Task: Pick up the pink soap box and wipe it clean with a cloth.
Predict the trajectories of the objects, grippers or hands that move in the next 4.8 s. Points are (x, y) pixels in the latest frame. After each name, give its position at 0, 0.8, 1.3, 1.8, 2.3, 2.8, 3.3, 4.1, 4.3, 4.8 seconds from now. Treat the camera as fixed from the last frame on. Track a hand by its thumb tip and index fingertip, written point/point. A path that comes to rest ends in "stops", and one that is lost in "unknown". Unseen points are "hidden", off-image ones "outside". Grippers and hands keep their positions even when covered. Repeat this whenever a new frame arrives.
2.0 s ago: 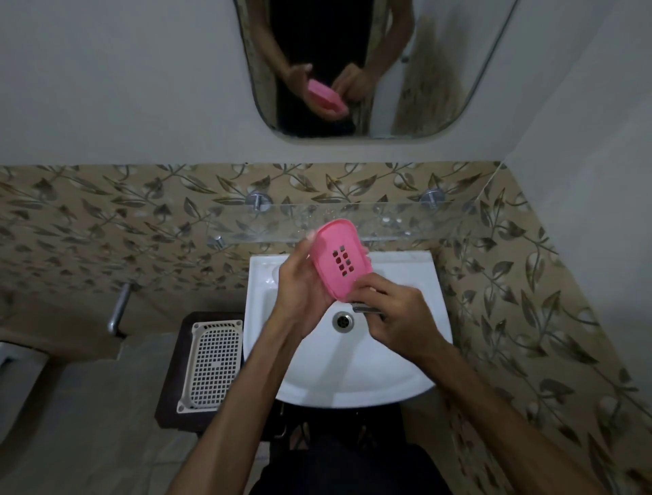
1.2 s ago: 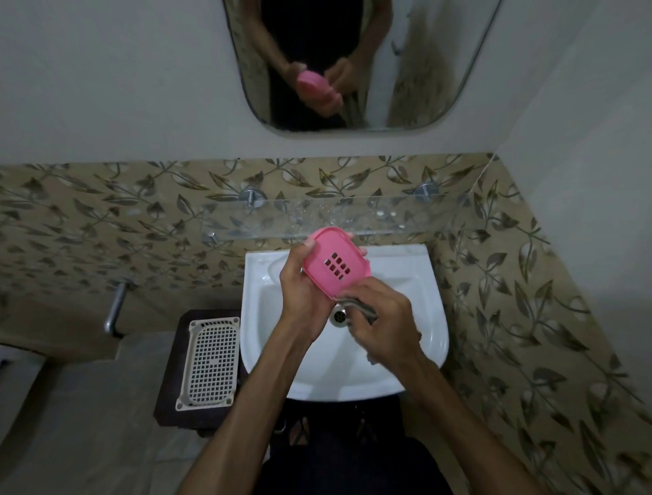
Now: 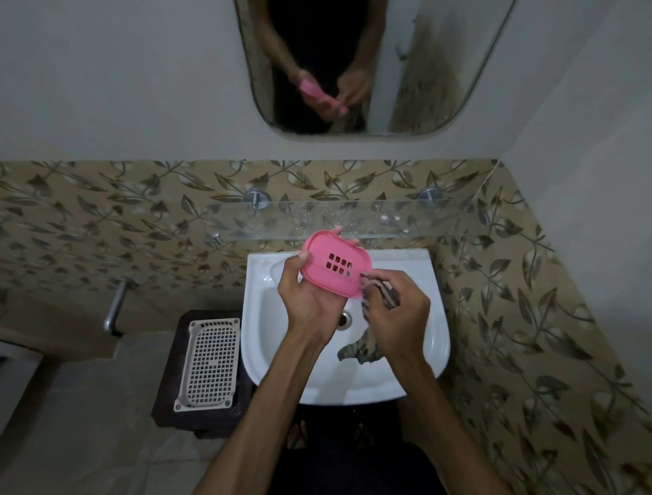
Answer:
pink plastic soap box: (337, 264) (338, 263) (338, 266) (345, 265) (344, 274) (341, 263) (339, 269) (335, 284) (333, 277) (336, 267)
grey striped cloth: (372, 327) (354, 308) (361, 322) (362, 301) (360, 304) (344, 325) (358, 306) (353, 330) (355, 312) (343, 318)
left hand: (317, 252)/(342, 238) (326, 254)/(351, 241) (324, 253)/(349, 240) (329, 256)/(356, 242) (340, 260)/(364, 259) (321, 243)/(356, 251) (341, 243)/(367, 277) (342, 241)/(346, 265) (340, 237)/(335, 259) (331, 240)/(339, 259)
right hand: (369, 286)/(365, 276) (346, 297)/(336, 283) (360, 298)/(353, 286) (354, 280)/(353, 271) (364, 252)/(363, 243) (334, 285)/(328, 278) (350, 286)/(348, 275) (348, 278)/(342, 270) (349, 277)/(345, 268) (335, 287)/(333, 276)

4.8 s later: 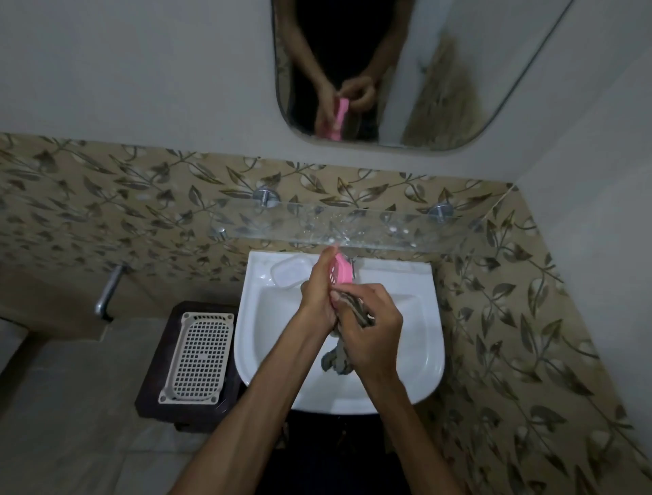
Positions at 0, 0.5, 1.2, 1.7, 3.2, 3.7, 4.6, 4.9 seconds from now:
pink plastic soap box: (341, 275) (336, 281) (353, 299) (352, 310) (335, 269) (332, 266) (334, 262) (339, 264)
grey striped cloth: (346, 330) (357, 337) (372, 316) (382, 329) (352, 310) (360, 301) (370, 313) (373, 322)
left hand: (339, 248)/(344, 267) (339, 255)/(336, 269) (343, 264)/(356, 267) (353, 272)/(363, 270) (345, 272)/(354, 277) (355, 269)/(356, 271) (356, 270)/(357, 265) (357, 276)/(358, 263)
right hand: (341, 296)/(340, 285) (360, 265)/(357, 259) (376, 240)/(376, 242) (375, 254)/(373, 259) (352, 290)/(346, 275) (366, 269)/(368, 265) (373, 256)/(375, 253) (374, 256)/(375, 251)

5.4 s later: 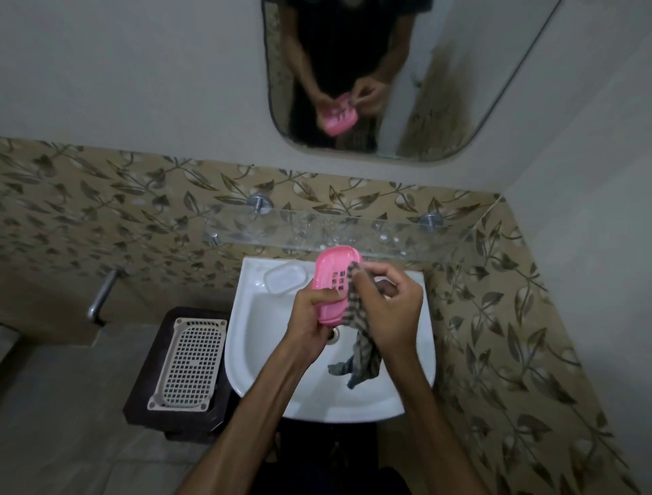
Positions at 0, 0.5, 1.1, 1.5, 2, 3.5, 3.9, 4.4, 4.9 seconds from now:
pink plastic soap box: (337, 284) (330, 275) (332, 278) (333, 283) (340, 293) (333, 249) (332, 252) (332, 262) (342, 268)
grey striped cloth: (360, 331) (348, 326) (352, 315) (356, 324) (368, 326) (362, 313) (366, 307) (362, 328) (363, 323)
left hand: (349, 301)/(354, 282) (339, 293)/(343, 273) (340, 295)/(344, 271) (341, 299)/(349, 274) (341, 311)/(355, 288) (347, 261)/(329, 247) (348, 261)/(325, 237) (340, 277)/(327, 236) (345, 280)/(334, 241)
right hand: (357, 271)/(358, 267) (355, 275)/(355, 272) (353, 276)/(353, 274) (359, 273)/(358, 270) (368, 257)/(367, 258) (368, 252)/(372, 244) (371, 255)/(373, 248) (360, 261)/(360, 256) (375, 250)/(375, 244)

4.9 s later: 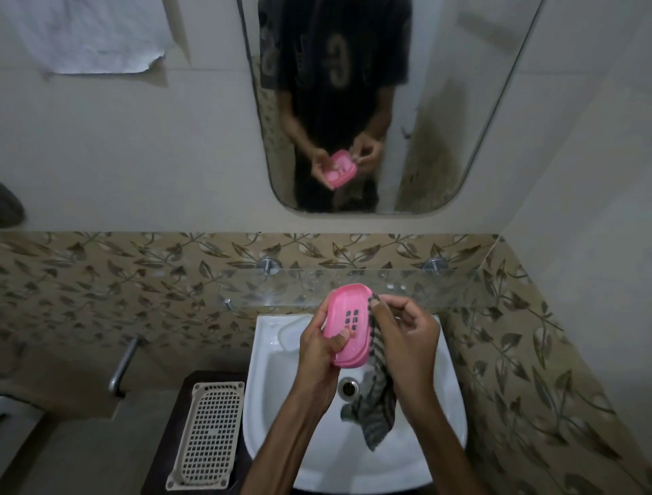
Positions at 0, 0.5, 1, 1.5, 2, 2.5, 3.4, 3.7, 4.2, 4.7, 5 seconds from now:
pink plastic soap box: (349, 325) (348, 334) (334, 329) (338, 339) (348, 345) (334, 321) (348, 315) (348, 318) (334, 318) (337, 307) (344, 305)
grey striped cloth: (375, 383) (379, 369) (374, 387) (385, 378) (388, 395) (380, 388) (361, 393) (361, 372) (346, 371) (348, 375) (354, 391)
left hand: (353, 337)/(339, 298) (351, 349)/(345, 300) (333, 336)/(334, 320) (347, 353)/(332, 325) (351, 354)/(343, 324) (335, 334)/(338, 312) (343, 324)/(358, 312) (341, 304)/(364, 310) (307, 298)/(348, 309) (314, 300)/(355, 306) (331, 311)/(364, 317)
right hand: (378, 306)/(377, 301) (382, 315)/(381, 311) (371, 330)/(370, 330) (380, 330)/(377, 329) (379, 333)/(375, 332) (374, 336)/(372, 332) (346, 351)/(342, 347) (342, 349)/(339, 340) (326, 356)/(321, 349) (332, 326)/(326, 318) (339, 311)/(336, 310)

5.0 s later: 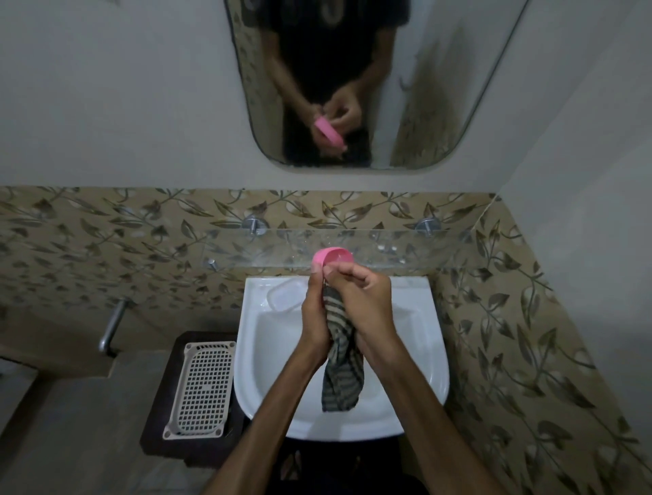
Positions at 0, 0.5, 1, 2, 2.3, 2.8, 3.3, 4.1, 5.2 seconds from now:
pink plastic soap box: (333, 265) (326, 268) (329, 283) (329, 289) (328, 285) (327, 279) (329, 277) (311, 291) (318, 288)
grey striped cloth: (341, 349) (336, 335) (331, 318) (334, 344) (346, 338) (338, 353) (334, 359) (336, 337) (337, 360)
left hand: (319, 271)/(354, 277) (321, 277)/(346, 276) (305, 269)/(343, 287) (329, 282)/(345, 286) (324, 277)/(337, 283) (319, 276)/(337, 265) (322, 276)/(329, 255) (301, 266)/(326, 273) (316, 275)/(335, 262)
right hand: (327, 271)/(325, 269) (322, 285)/(323, 273) (313, 311)/(311, 301) (329, 317)/(318, 311) (336, 306)/(326, 299) (326, 306)/(322, 301) (320, 303)/(319, 295) (327, 330)/(315, 317) (325, 305)/(325, 299)

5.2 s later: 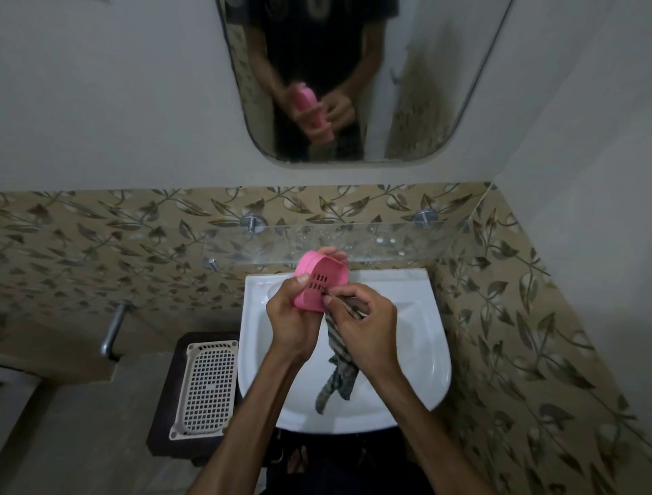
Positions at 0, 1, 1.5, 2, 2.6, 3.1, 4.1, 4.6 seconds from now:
pink plastic soap box: (320, 282) (321, 286) (324, 288) (321, 297) (322, 288) (330, 287) (335, 285) (331, 273)
grey striped cloth: (341, 351) (350, 353) (331, 367) (340, 337) (340, 333) (353, 334) (348, 330) (340, 312)
left hand: (318, 268)/(335, 255) (319, 281)/(335, 263) (320, 278)/(334, 275) (313, 267)/(336, 279) (313, 266)/(337, 275) (322, 263)/(344, 269) (330, 265)/(354, 267) (314, 259)/(342, 267)
right hand: (327, 298)/(327, 292) (335, 300)/(332, 294) (322, 297)/(317, 295) (326, 337)/(317, 326) (322, 318)/(314, 307) (339, 282)/(335, 272) (352, 251)/(352, 245) (322, 294)/(315, 286)

